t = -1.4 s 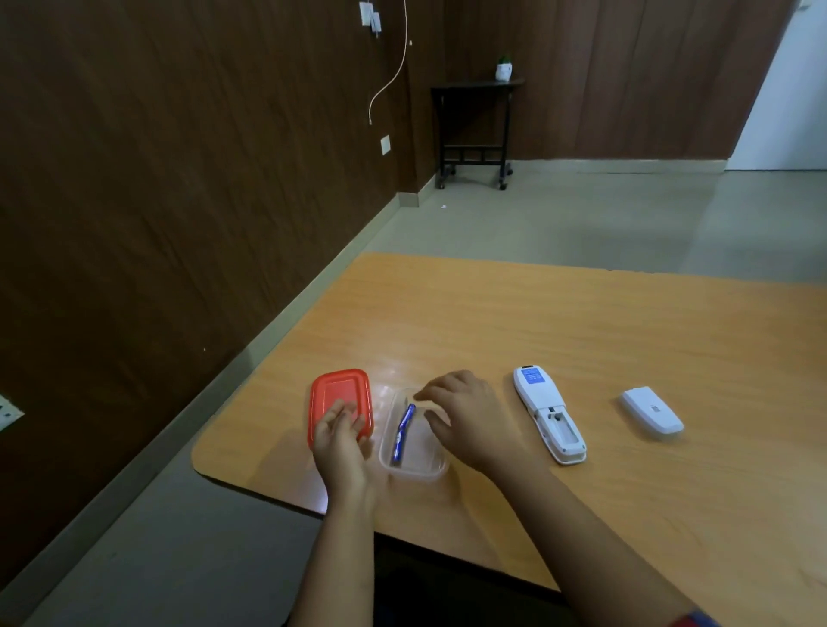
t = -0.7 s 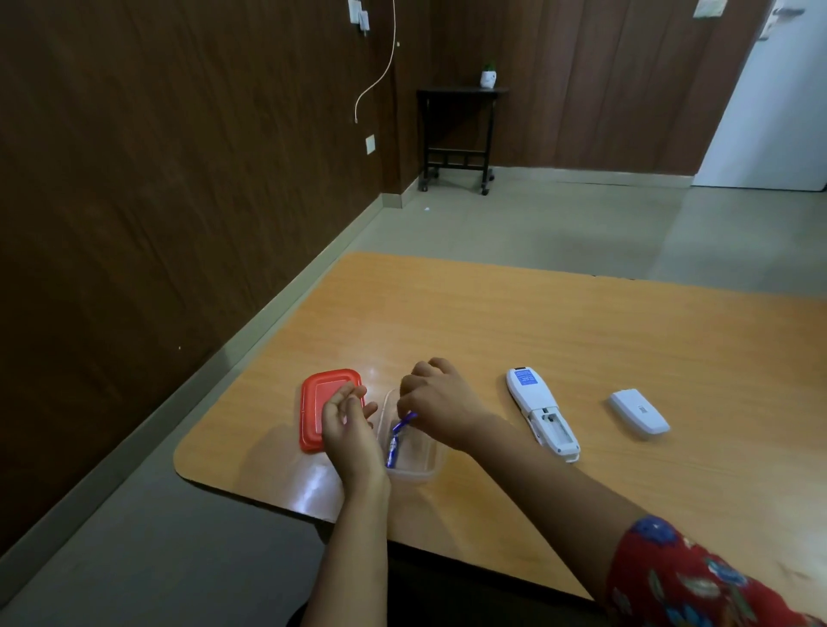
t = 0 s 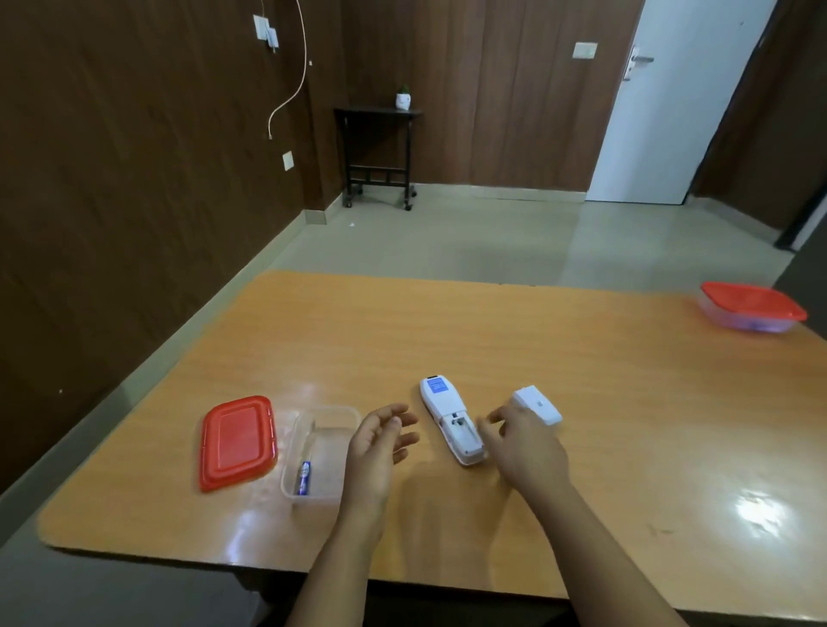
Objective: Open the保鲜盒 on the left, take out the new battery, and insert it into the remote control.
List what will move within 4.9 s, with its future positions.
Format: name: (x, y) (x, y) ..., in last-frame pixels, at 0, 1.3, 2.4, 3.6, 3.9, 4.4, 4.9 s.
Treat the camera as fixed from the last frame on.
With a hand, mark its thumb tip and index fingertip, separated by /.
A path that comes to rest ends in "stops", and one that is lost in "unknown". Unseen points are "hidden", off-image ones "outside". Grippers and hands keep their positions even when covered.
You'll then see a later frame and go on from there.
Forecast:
blue battery: hidden (505, 417) (413, 450) (252, 457) (260, 452) (362, 454) (396, 449)
blue battery: (304, 477) (304, 477) (304, 477) (298, 482) (315, 457) (415, 427) (445, 421)
white remote control: (452, 419) (416, 412) (407, 412) (229, 433) (236, 429) (350, 417) (384, 416)
left hand: (396, 420)/(411, 408) (401, 398)/(423, 382) (391, 393)/(417, 383) (200, 424)/(217, 407) (209, 420)/(225, 403) (329, 402)/(355, 381) (367, 396)/(406, 390)
right hand: (483, 417)/(488, 425) (499, 411)/(486, 408) (434, 444)/(404, 419) (333, 461)/(294, 470) (312, 452)/(304, 450) (412, 438)/(406, 425) (437, 420)/(419, 420)

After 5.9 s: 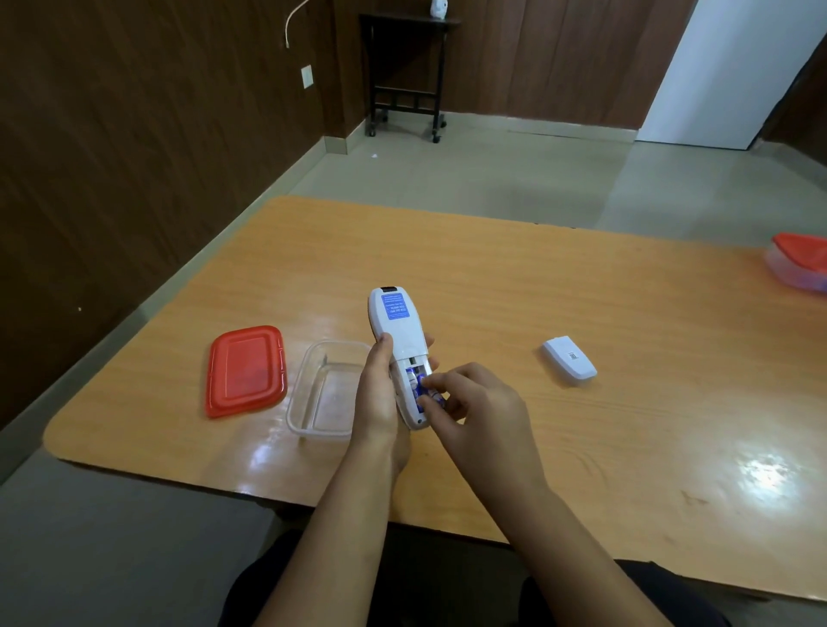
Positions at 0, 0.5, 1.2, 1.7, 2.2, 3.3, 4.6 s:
blue battery: (413, 385) (414, 391) (423, 393) (433, 404) (419, 399) hidden hidden
blue battery: (429, 393) (425, 387) (434, 390) (446, 402) (431, 397) hidden hidden
white remote control: (403, 356) (410, 357) (422, 359) (432, 371) (415, 369) (420, 354) (443, 340)
white battery cover: (570, 358) (570, 358) (570, 358) (570, 357) (546, 338) (438, 381) (455, 372)
left hand: (386, 338)/(420, 328) (387, 338)/(423, 328) (399, 338)/(432, 328) (416, 345)/(443, 335) (399, 343)/(427, 332) (403, 331)/(436, 322) (413, 325)/(446, 312)
right hand: (423, 398)/(420, 382) (425, 405)/(436, 364) (435, 369)/(431, 394) (549, 349)/(591, 330) (534, 347)/(552, 310) (429, 410)/(432, 360) (454, 378)/(467, 360)

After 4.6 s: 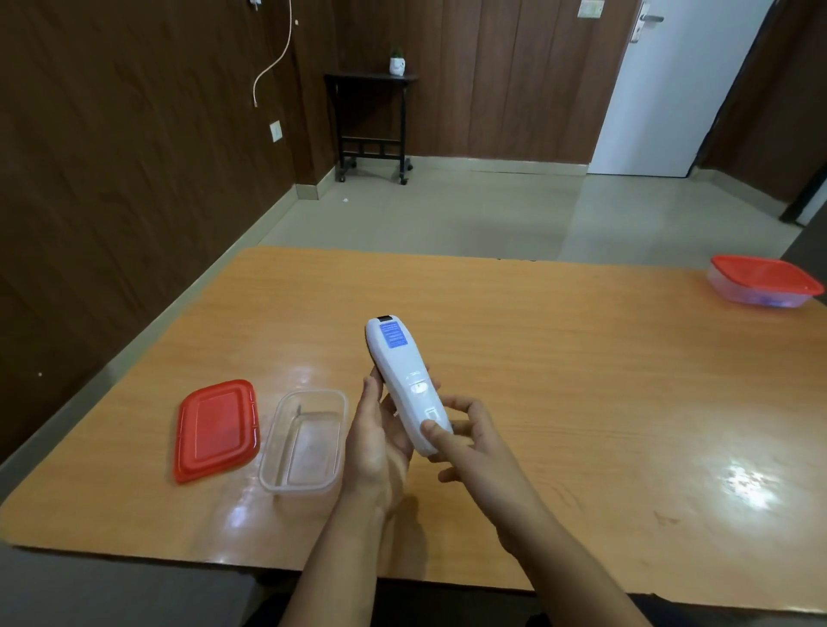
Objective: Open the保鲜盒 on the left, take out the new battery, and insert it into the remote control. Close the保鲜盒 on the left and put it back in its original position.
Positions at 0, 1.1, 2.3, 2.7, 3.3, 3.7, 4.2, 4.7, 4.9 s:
red plastic lid: (216, 429) (216, 429) (202, 390) (374, 394) (344, 444) (353, 444) (337, 448) (372, 461) (370, 459)
clear plastic container: (305, 441) (305, 441) (305, 441) (305, 441) (305, 441) (345, 475) (333, 473) hidden hidden
white remote control: (408, 384) (446, 424) (448, 431) stops
left hand: (380, 370)/(412, 354) (359, 384)/(354, 353) (168, 409)/(214, 384) (361, 394)/(352, 380) (304, 428)/(313, 419) (320, 419)/(314, 423) (291, 387)/(313, 409) (342, 389)/(367, 426) (345, 390)/(360, 420)
right hand: (422, 420)/(435, 400) (448, 448)/(465, 417) (385, 449)/(376, 417) (403, 404)/(401, 390) (377, 428)/(373, 410) (379, 442)/(385, 409) (367, 438)/(359, 401) (399, 394)/(375, 441) (396, 396)/(367, 427)

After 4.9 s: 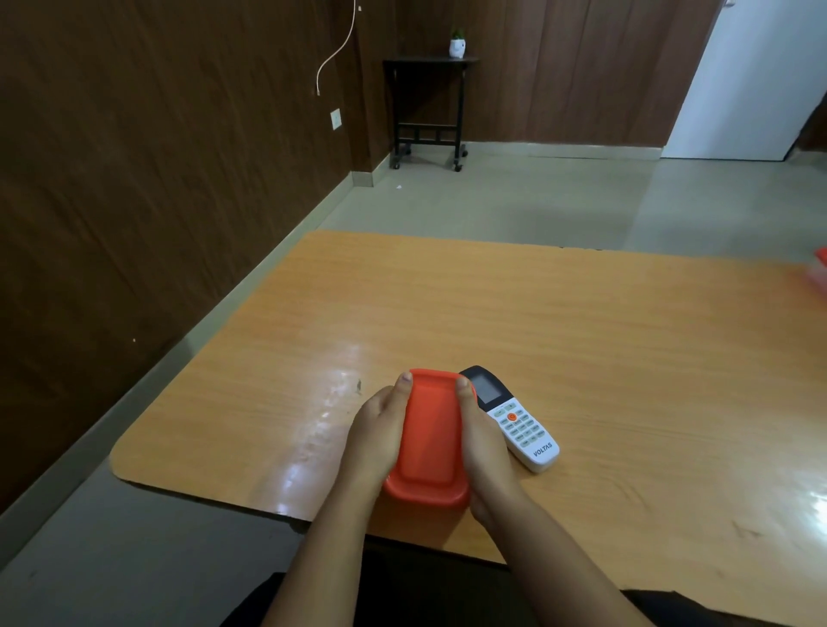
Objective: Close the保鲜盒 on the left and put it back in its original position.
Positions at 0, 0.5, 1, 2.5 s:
red plastic lid: (430, 436) (348, 378) (196, 391) (205, 392)
white remote control: (510, 416) (510, 416) (510, 416) (526, 400)
left hand: (407, 368)/(419, 399) (363, 405)/(323, 354) (225, 405)/(195, 381) (470, 401)/(462, 380)
right hand: (457, 378)/(426, 406) (429, 391)/(413, 405) (391, 440)/(377, 446) (510, 410)/(539, 388)

